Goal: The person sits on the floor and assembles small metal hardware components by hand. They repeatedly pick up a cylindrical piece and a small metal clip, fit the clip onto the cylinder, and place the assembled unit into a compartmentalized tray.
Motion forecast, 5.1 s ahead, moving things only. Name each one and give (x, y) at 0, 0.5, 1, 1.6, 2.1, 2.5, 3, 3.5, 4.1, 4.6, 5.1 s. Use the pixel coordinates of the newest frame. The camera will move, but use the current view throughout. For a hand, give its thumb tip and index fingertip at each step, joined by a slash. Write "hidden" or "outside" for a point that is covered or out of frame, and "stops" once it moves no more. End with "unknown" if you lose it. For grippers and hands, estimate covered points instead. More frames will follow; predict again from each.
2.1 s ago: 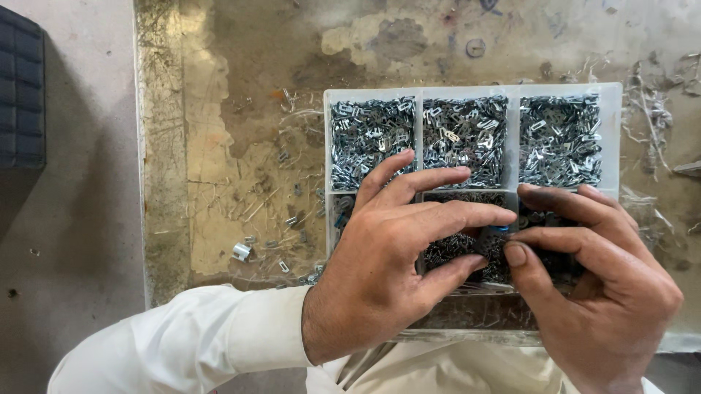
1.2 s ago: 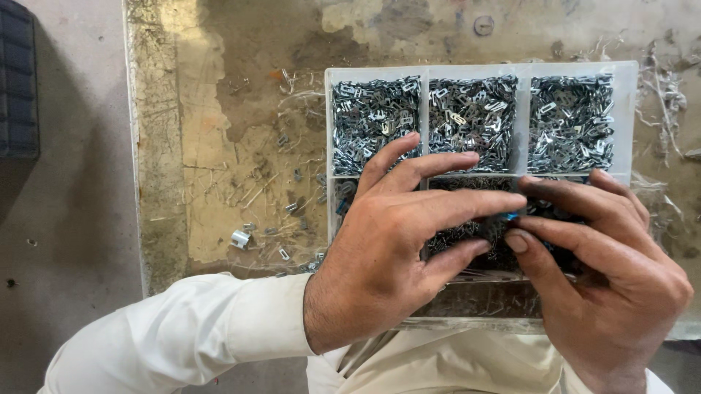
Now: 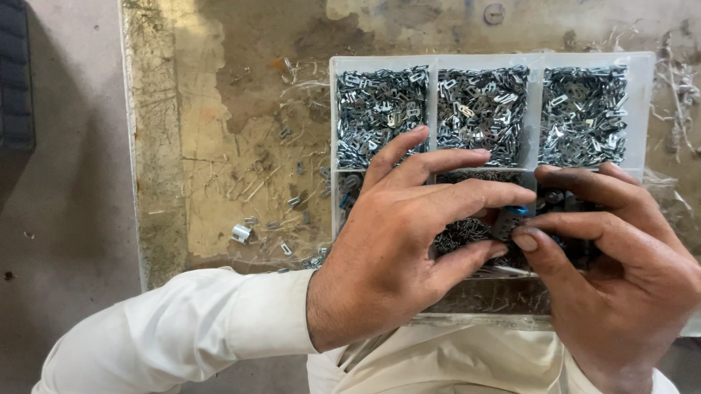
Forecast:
left hand: (496, 258)/(528, 197) (497, 254)/(525, 194) (495, 254)/(524, 194) (504, 270)/(525, 201) (496, 241)/(525, 184) (494, 249)/(524, 189) (495, 260)/(531, 202) (499, 258)/(529, 198) (499, 261)/(529, 199) (499, 253)/(530, 195) (495, 244)/(532, 189)
right hand: (518, 229)/(537, 216) (518, 227)/(530, 222) (527, 226)/(540, 227) (527, 227)/(540, 229) (503, 239)/(516, 213) (522, 235)/(537, 213) (525, 226)/(537, 219) (526, 231)/(538, 219) (528, 229)/(540, 221) (530, 230)/(540, 222) (531, 218)/(541, 214)

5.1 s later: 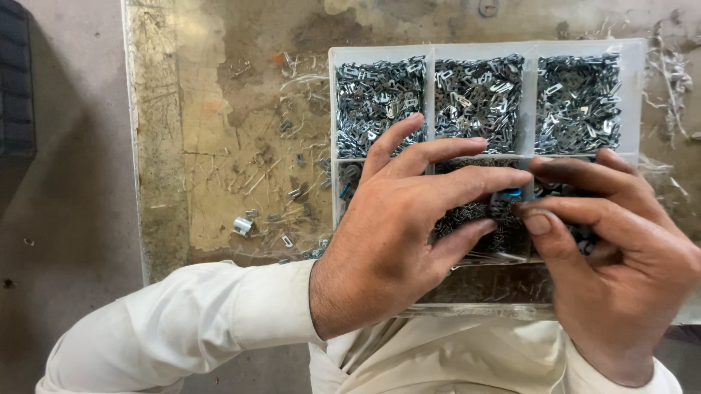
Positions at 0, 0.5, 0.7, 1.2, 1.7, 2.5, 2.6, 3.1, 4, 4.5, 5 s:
grey lock cylinder with blue cap: (504, 205) (498, 337) (497, 390) (479, 384) (494, 392) (488, 379) (487, 377) (487, 378) (484, 377) (449, 351) (443, 346)
black-headed keys on a ring: hidden outside outside outside outside outside outside outside (612, 245) (607, 254) (607, 254)
left hand: (490, 231)/(524, 175) (496, 360)/(509, 319) outside/(498, 364) outside/(478, 360) outside/(491, 368) outside/(485, 355) outside/(484, 354) outside/(485, 353) outside/(483, 353) (458, 377)/(448, 327) (449, 373)/(437, 323)
right hand: (525, 207)/(535, 203) (682, 233)/outside outside outside outside outside outside outside (610, 272)/(646, 250) (499, 313)/(503, 293) (486, 320)/(491, 299)

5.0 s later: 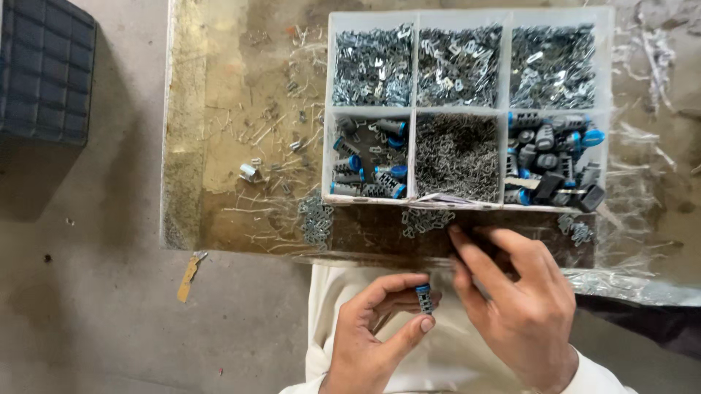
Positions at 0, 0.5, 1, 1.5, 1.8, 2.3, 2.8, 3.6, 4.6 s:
grey lock cylinder with blue cap: (425, 299) (440, 298) (445, 310) (442, 315) (441, 310) (435, 309) (431, 304) (397, 297) (343, 283)
left hand: (430, 321)/(421, 280) (443, 324)/(434, 278) (446, 336)/(444, 286) (443, 338)/(443, 288) (442, 334)/(438, 284) (437, 332)/(432, 284) (435, 332)/(429, 284) (397, 322)/(391, 275) (350, 303)/(340, 262)
right hand: (462, 264)/(464, 236) (457, 307)/(468, 291) (459, 316)/(465, 301) (457, 313)/(462, 296) (449, 320)/(454, 302) (453, 327)/(448, 305) (457, 314)/(465, 297) (420, 295)/(418, 272) (351, 252)/(337, 218)

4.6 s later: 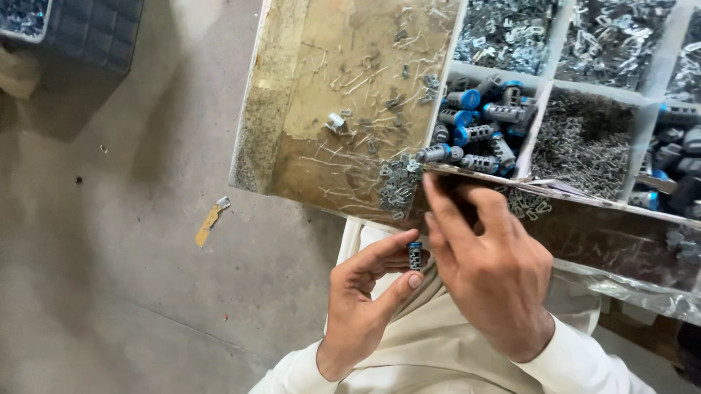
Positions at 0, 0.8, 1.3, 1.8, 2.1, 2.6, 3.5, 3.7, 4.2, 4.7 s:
grey lock cylinder with blue cap: (415, 256) (437, 260) (500, 290) (483, 284) (479, 280) (487, 279) (493, 284) (489, 280) (510, 287) (518, 296)
left hand: (421, 279)/(413, 233) (440, 283)/(434, 239) (501, 315)/(500, 264) (486, 310)/(484, 261) (483, 306)/(479, 257) (493, 307)/(488, 257) (496, 310)/(493, 259) (493, 305)/(489, 256) (514, 315)/(511, 264) (520, 323)/(521, 270)
right hand: (436, 226)/(434, 186) (464, 273)/(470, 255) (518, 300)/(528, 287) (536, 277)/(536, 254) (541, 264)/(548, 240) (531, 287)/(543, 274) (531, 276)/(543, 255) (528, 269)/(540, 252) (530, 305)/(543, 291) (527, 307)/(540, 295)

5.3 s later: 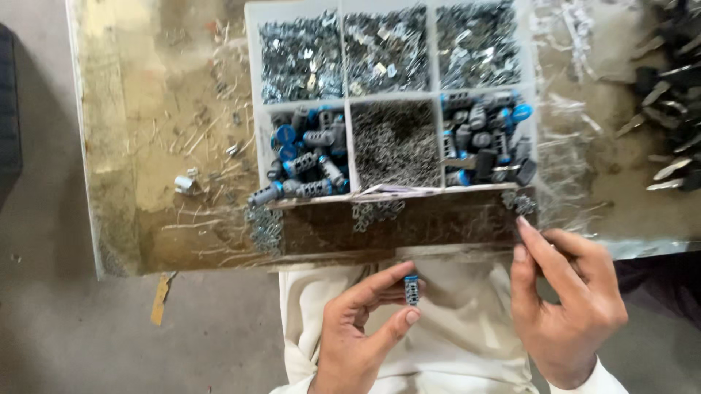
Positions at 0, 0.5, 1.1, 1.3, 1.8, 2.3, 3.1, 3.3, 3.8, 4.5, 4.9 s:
grey lock cylinder with blue cap: (412, 290) (422, 289) (419, 293) (418, 295) (369, 287) (305, 281) (364, 292) (364, 292) (390, 308) (388, 308) (385, 311)
black-headed keys on a ring: (503, 171) (503, 171) (503, 171) (503, 171) (503, 171) (503, 171) (503, 171) (503, 171) (503, 171) (471, 289) (445, 294)
left hand: (419, 315)/(409, 267) (426, 317)/(416, 267) (424, 318)/(415, 270) (424, 320)/(414, 270) (371, 312)/(362, 264) (313, 300)/(297, 260) (372, 317)/(359, 267) (370, 317)/(358, 267) (392, 324)/(377, 296) (391, 322)/(384, 297) (384, 327)/(384, 303)
right hand: (520, 246)/(524, 227) (504, 260)/(511, 239) (448, 302)/(452, 289) (435, 305)/(436, 291) (390, 287)/(377, 265) (306, 254)/(293, 226) (380, 302)/(380, 286) (388, 300)/(382, 281) (409, 302)/(412, 275) (481, 279)/(473, 264) (435, 293)/(429, 273)

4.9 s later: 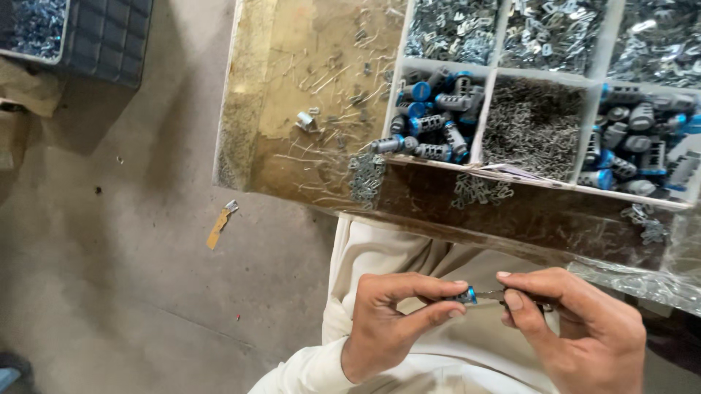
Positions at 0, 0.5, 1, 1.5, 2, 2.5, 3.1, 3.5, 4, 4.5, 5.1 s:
grey lock cylinder with blue cap: (461, 297) (465, 303) (445, 305) (440, 304) (432, 304) (428, 302) (423, 308) (431, 305) (439, 303) hidden hidden
black-headed keys on a ring: (524, 300) (506, 305) (484, 307) (476, 306) (469, 306) (466, 306) (461, 311) (464, 310) (472, 311) hidden hidden
grey lock cylinder with blue cap: (388, 144) (388, 144) (388, 144) (388, 144) (388, 144) (388, 144) (388, 144) (388, 144) (388, 144) (388, 144) (538, 217)
small pile of metal wafers: (366, 177) (366, 177) (369, 171) (384, 178) (384, 181) (389, 183) (388, 187) (401, 183) stops
left hand: (457, 312)/(462, 289) (432, 303)/(400, 246) (445, 255)/(364, 186) (415, 220)/(346, 140) (420, 241)/(373, 163) (428, 248)/(365, 160) (433, 264)/(358, 182) (438, 277)/(375, 209) (430, 269)/(394, 209) (399, 187)/(367, 133) (525, 233)/(527, 194)
right hand: (514, 295)/(511, 274) (496, 304)/(493, 283) (473, 308)/(468, 287) (465, 305)/(460, 285) (456, 307)/(452, 286) (452, 306)/(449, 285) (446, 311)/(442, 289) (450, 311)/(447, 289) (456, 315)/(454, 293) outside (568, 223)/(589, 187)

